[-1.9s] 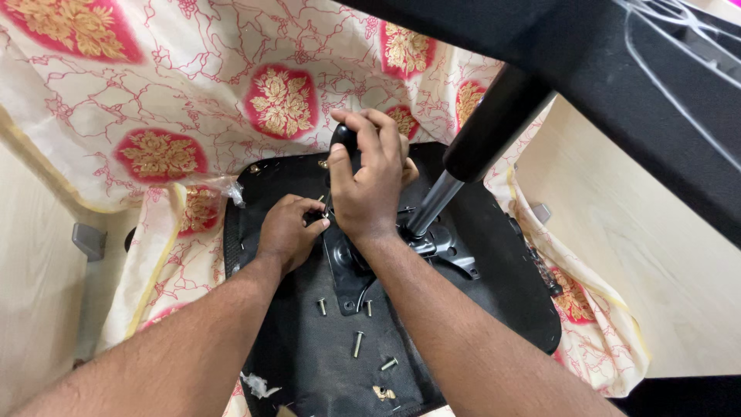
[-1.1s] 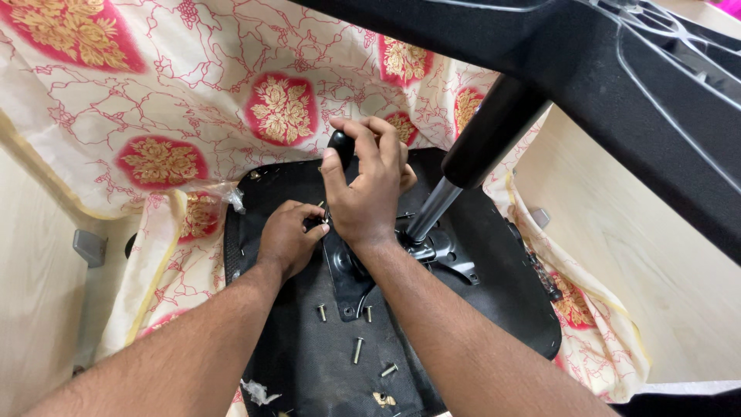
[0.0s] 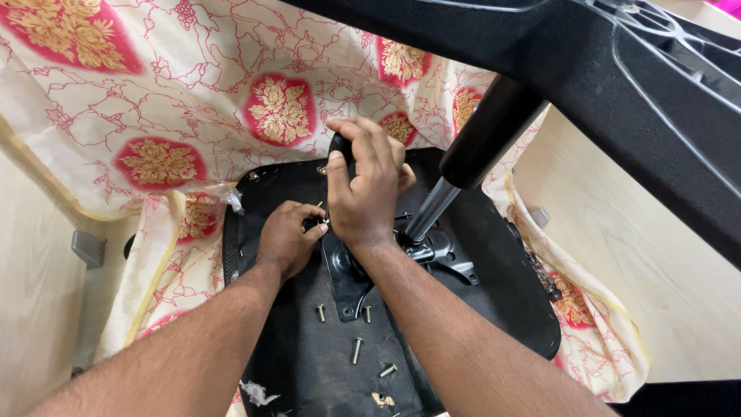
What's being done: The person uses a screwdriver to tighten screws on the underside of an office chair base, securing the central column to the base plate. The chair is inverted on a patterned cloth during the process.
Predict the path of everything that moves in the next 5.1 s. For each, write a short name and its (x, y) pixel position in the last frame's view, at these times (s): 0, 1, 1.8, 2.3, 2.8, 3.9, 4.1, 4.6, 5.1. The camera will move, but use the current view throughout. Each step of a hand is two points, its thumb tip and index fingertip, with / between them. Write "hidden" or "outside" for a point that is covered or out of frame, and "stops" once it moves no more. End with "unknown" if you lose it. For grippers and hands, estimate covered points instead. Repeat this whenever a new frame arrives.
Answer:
right hand: (330, 153)/(328, 120) (329, 153)/(339, 117) (325, 152)/(338, 126) (321, 152)/(332, 130) (314, 152)/(331, 124) (346, 154)/(341, 120) (322, 151)/(334, 133) (327, 154)/(334, 134) (345, 155)/(349, 120)

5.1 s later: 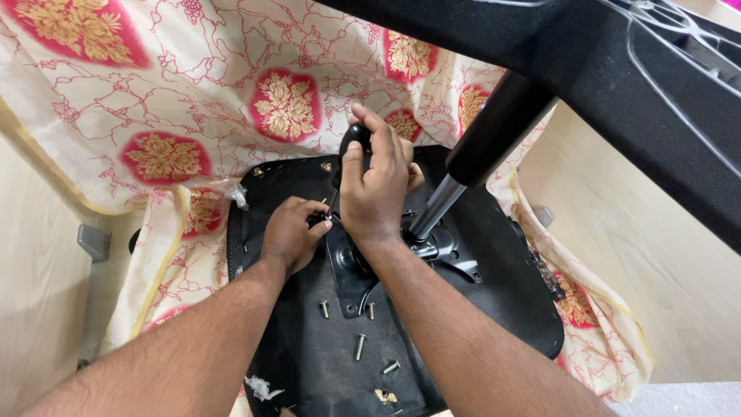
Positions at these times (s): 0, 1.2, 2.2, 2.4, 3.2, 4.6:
black-handled screwdriver: (345, 158) (347, 157) (349, 154) (342, 170) (378, 186) (588, 289)
silver screw: (328, 218) (327, 218) (329, 217) (324, 218) (316, 235) (307, 257)
left hand: (330, 225)/(326, 212) (329, 227)/(325, 212) (331, 223)/(328, 213) (333, 223)/(318, 219) (315, 240)/(317, 221) (329, 308)/(304, 276)
right hand: (350, 149)/(354, 112) (329, 149)/(339, 129) (334, 143)/(343, 122) (357, 133)/(367, 114) (417, 135)/(412, 126) (509, 249)/(733, 189)

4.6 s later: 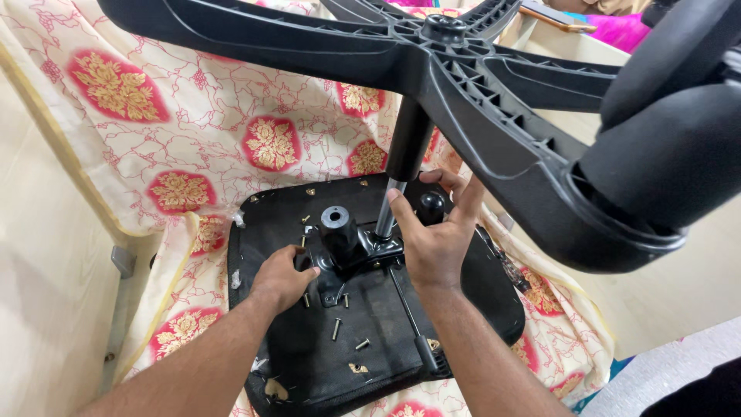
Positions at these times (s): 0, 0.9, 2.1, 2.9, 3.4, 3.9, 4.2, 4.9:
black-handled screwdriver: (430, 208) hidden (438, 211) (525, 169) (476, 210) (480, 213) (490, 194) (483, 173)
black five-legged chair base with casters: (441, 49) (453, 38) (477, 41) (464, 49) stops
left hand: (316, 272)/(299, 253) (339, 289)/(306, 267) (394, 260)/(376, 251) (478, 192)/(467, 173) (455, 232)/(443, 200) (448, 233)/(435, 204) (449, 237)/(434, 205) (460, 253)/(444, 218)
right hand: (393, 193)/(477, 144) (421, 212)/(434, 196) (405, 223)/(443, 121) (510, 160)/(510, 152) (483, 180)/(475, 180) (476, 183)/(474, 181) (487, 166)/(486, 170) (474, 169)/(486, 157)

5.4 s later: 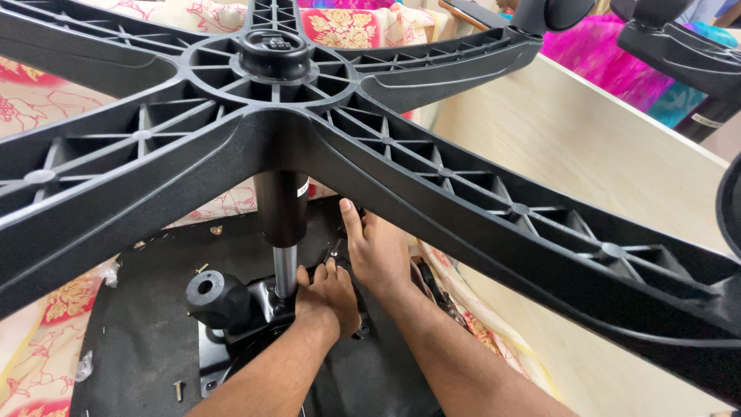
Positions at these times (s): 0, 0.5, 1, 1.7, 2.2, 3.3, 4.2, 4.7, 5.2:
right hand: (344, 206)/(354, 210) (341, 198)/(346, 196) (354, 202)/(357, 204) (361, 207)/(363, 191) (361, 203)/(373, 188) (354, 201)/(362, 186) (361, 209)/(367, 194) (355, 206)/(357, 185) (353, 212)/(338, 182)

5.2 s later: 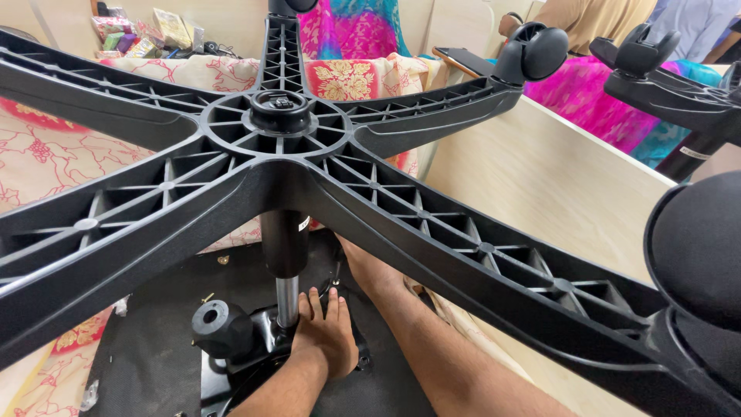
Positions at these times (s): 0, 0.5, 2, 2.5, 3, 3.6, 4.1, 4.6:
right hand: (351, 242)/(336, 214) (353, 240)/(358, 224) (350, 239)/(352, 225) (351, 240)/(346, 219) (356, 240)/(361, 232) (353, 244)/(353, 218) (350, 241)/(349, 215) (356, 242)/(365, 228)

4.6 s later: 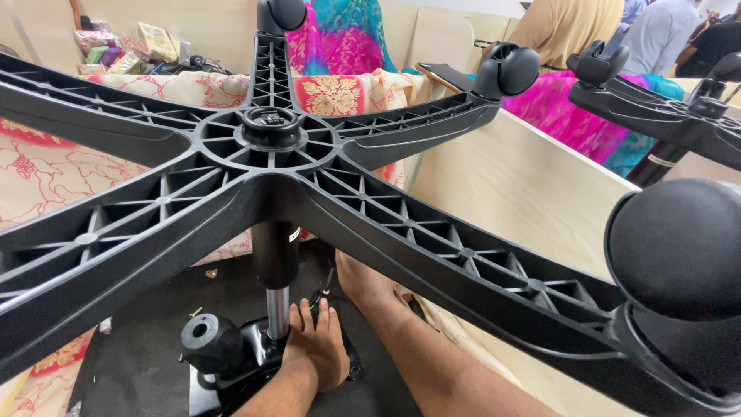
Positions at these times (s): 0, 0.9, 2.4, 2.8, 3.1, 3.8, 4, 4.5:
right hand: (346, 250)/(355, 236) (343, 249)/(340, 222) (341, 247)/(338, 220) (342, 250)/(337, 220) (339, 247)/(337, 222) (335, 247)/(328, 217) (339, 247)/(346, 234) (341, 252)/(335, 222)

